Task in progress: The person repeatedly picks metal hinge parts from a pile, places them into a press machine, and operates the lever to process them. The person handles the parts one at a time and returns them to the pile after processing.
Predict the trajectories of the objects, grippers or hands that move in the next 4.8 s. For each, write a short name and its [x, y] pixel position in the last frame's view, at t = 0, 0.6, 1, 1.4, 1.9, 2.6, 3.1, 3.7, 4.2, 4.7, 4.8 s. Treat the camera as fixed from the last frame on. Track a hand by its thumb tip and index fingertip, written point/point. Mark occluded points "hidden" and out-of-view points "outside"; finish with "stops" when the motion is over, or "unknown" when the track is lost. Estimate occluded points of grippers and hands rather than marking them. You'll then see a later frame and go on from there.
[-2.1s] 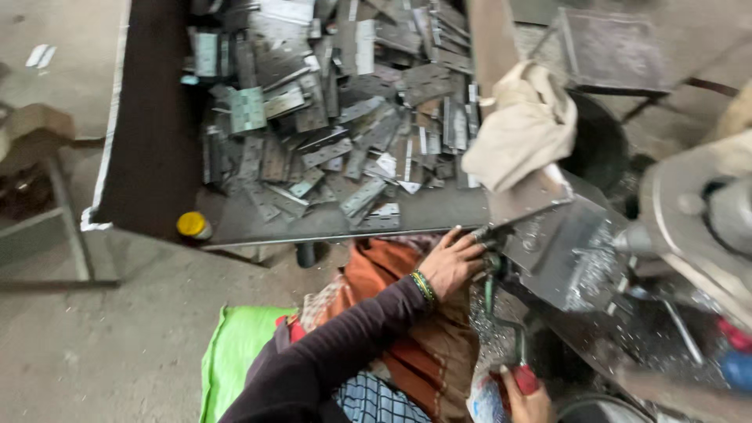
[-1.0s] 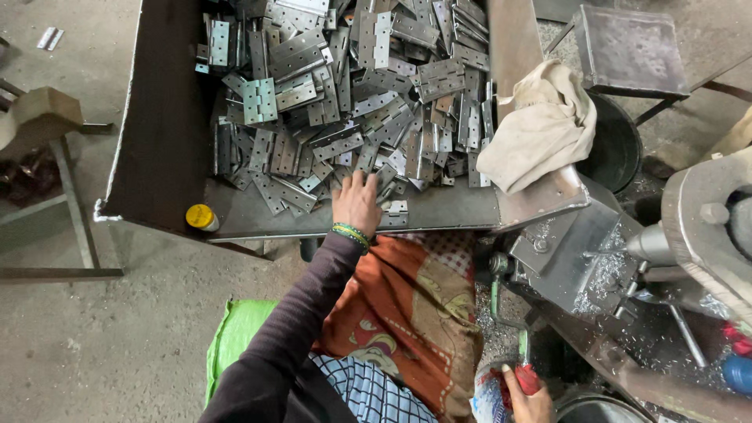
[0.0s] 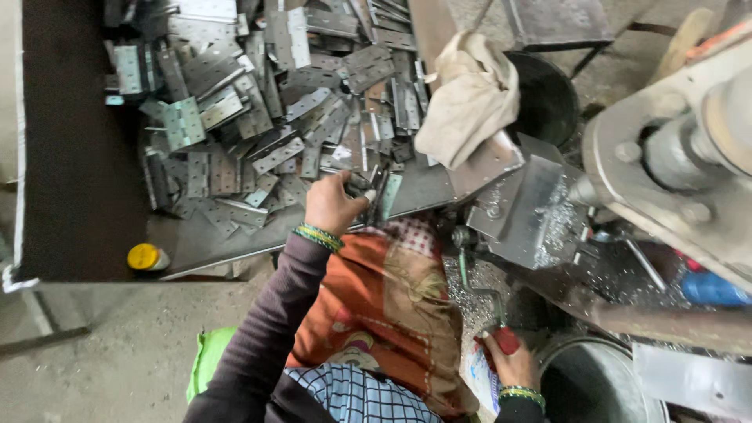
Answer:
red-handled machine lever: [502, 329] [499, 333] [515, 332] [521, 329] [508, 336] [514, 336] [508, 337] [518, 332] [499, 337] stops
steel hinge: [358, 184] [516, 230] [520, 223] [521, 223] [524, 223] [523, 221] [528, 212] [529, 198] [531, 201] [537, 189] [536, 191]
left hand: [370, 198]/[353, 185] [505, 252]/[507, 223] [516, 259]/[516, 219] [512, 260]/[514, 226] [510, 254]/[518, 222] [506, 248]/[516, 226] [512, 232]/[524, 210] [519, 223]/[525, 207] [513, 229]/[522, 208] [520, 216]/[529, 202] [514, 218]/[526, 201]
right hand: [486, 336]/[501, 338] [484, 334]/[498, 332] [499, 337]/[521, 344] [505, 336]/[520, 342] [492, 338]/[505, 344] [497, 342]/[510, 343] [487, 341]/[498, 345] [497, 337]/[513, 349] [482, 344]/[496, 342] [486, 337]/[509, 343] [484, 338]/[502, 343]

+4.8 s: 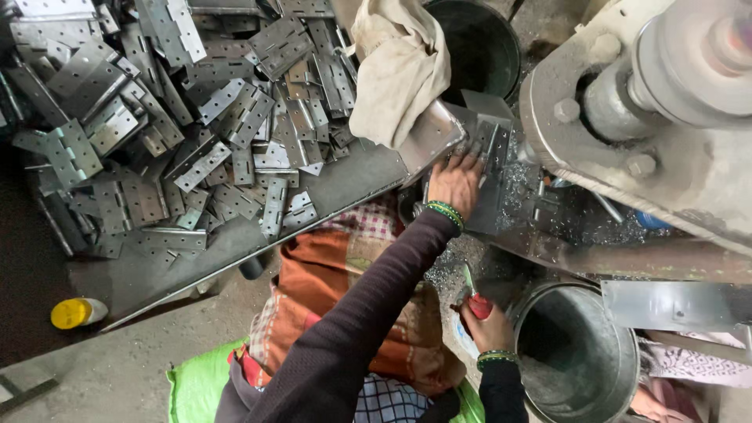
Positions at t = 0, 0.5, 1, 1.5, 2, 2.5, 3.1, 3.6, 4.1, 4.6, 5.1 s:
red-handled machine lever: [476, 300] [472, 298] [489, 289] [485, 288] [487, 288] [473, 296] [473, 296] [471, 295] [476, 296] [482, 291] [485, 275]
steel hinge: [486, 148] [488, 146] [482, 187] [488, 211] [482, 196] [477, 185] [483, 172] [487, 160] [487, 147] [489, 125] hidden
left hand: [469, 180]/[479, 160] [477, 181]/[484, 157] [487, 237]/[475, 187] [469, 228]/[501, 204] [488, 220]/[479, 184] [469, 213]/[476, 180] [470, 197]/[478, 175] [471, 192]/[480, 163] [474, 190]/[481, 161] [482, 187]/[483, 155] [328, 204]/[323, 178]
right hand: [460, 303]/[479, 303] [460, 302]/[478, 301] [474, 297]/[498, 297] [472, 298]/[495, 295] [471, 296]/[494, 289] [454, 300]/[473, 298] [457, 304]/[473, 300] [457, 296]/[476, 296] [462, 298]/[479, 298] [468, 302]/[488, 301] [457, 265]/[477, 268]

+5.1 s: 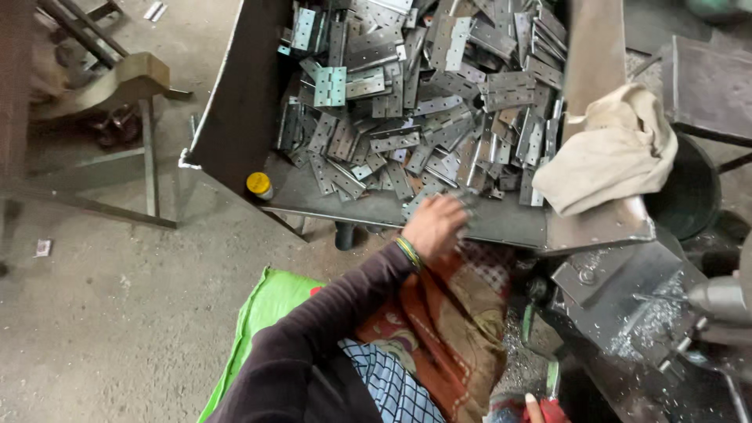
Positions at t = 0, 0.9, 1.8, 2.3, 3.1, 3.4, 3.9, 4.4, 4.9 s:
red-handled machine lever: [551, 397] [539, 404] [536, 407] [534, 405] [544, 408] [541, 412] [556, 412] [556, 412] [542, 409]
steel hinge: [395, 141] [569, 269] [617, 306] [618, 302] [619, 300] [630, 295] [635, 285] [641, 280] [646, 271]
left hand: [462, 232]/[474, 209] [538, 279]/[565, 271] [585, 328]/[606, 308] [586, 327]/[603, 310] [587, 324]/[609, 304] [599, 318]/[619, 296] [600, 307]/[624, 287] [616, 295]/[631, 280] [621, 295]/[642, 273]
right hand: [527, 367]/[545, 385] [519, 404]/[535, 415] [518, 403]/[533, 411] [516, 398]/[535, 409] [525, 400]/[533, 402] [525, 406]/[540, 416] [536, 414]/outside [536, 415]/outside [523, 407]/[535, 418]

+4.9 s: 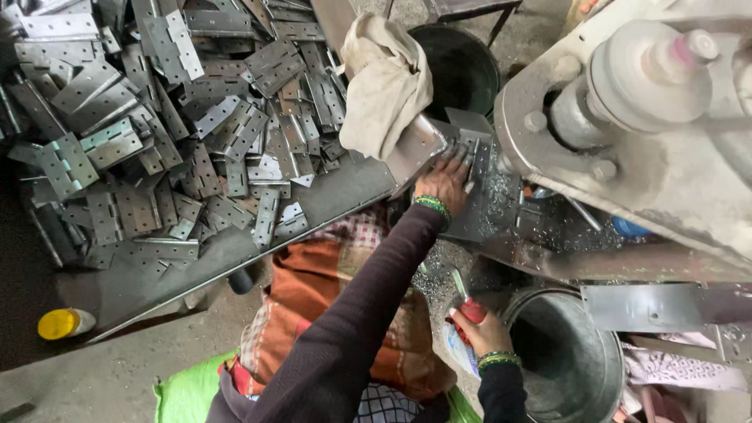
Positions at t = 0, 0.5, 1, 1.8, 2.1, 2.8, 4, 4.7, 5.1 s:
steel hinge: [470, 155] [469, 230] [472, 209] [464, 196] [462, 197] [462, 197] [467, 185] [468, 173] [471, 160]
left hand: [464, 185]/[469, 158] [455, 245]/[465, 233] [475, 248]/[475, 221] [451, 228]/[457, 199] [450, 228]/[456, 201] [449, 234]/[455, 209] [457, 223]/[460, 198] [459, 217]/[461, 191] [458, 205]/[465, 173]

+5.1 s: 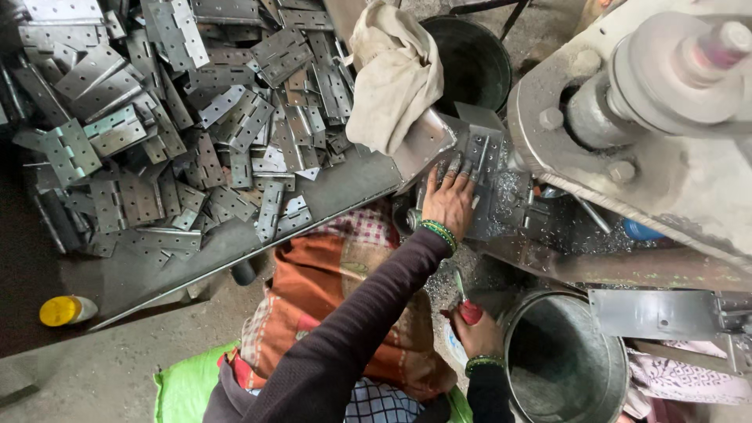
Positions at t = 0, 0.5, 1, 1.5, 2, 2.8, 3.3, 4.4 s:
red-handled machine lever: [465, 304] [479, 297] [476, 299] [479, 291] [480, 293] [478, 294] [471, 302] [480, 299]
steel hinge: [269, 211] [269, 211] [269, 211] [269, 211] [265, 202] [271, 202] [461, 222] [469, 192]
left hand: [465, 202]/[474, 170] [469, 206]/[471, 179] [466, 200]/[474, 182] [388, 223]/[390, 202] [279, 207]/[271, 189] [281, 202]/[275, 188] [447, 222]/[464, 213] [463, 221]/[466, 193]
right hand: [454, 308]/[470, 307] [465, 309]/[482, 314] [459, 308]/[481, 309] [461, 296]/[480, 294] [478, 327]/[459, 296] [463, 305]/[484, 309] [456, 312]/[474, 309] [464, 307]/[484, 309]

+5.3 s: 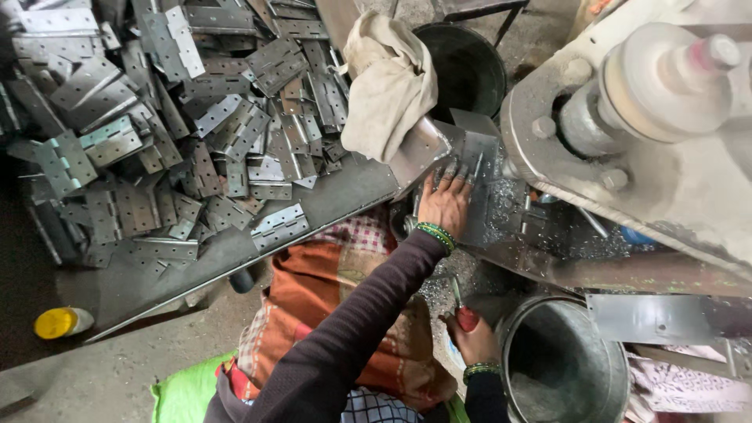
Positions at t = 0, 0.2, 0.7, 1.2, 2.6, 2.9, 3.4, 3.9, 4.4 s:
red-handled machine lever: [463, 310] [473, 306] [466, 309] [474, 301] [477, 303] [464, 310] [462, 309] [472, 308] [478, 304]
steel hinge: [471, 175] [472, 171] [474, 161] [464, 239] [466, 202] [467, 201] [466, 199] [470, 189] [471, 177]
left hand: [461, 200]/[469, 177] [465, 196]/[468, 174] [463, 182]/[473, 161] [449, 250]/[463, 238] [452, 232]/[457, 210] [457, 233]/[459, 214] [455, 230]/[458, 208] [460, 218]/[464, 196] [459, 206]/[464, 184]
right hand: [443, 315]/[459, 316] [458, 318]/[471, 320] [454, 313]/[465, 315] [459, 309]/[480, 311] [463, 314]/[483, 316] [448, 316]/[465, 313] [444, 315]/[465, 316] [458, 314]/[473, 315] [463, 318]/[482, 322]

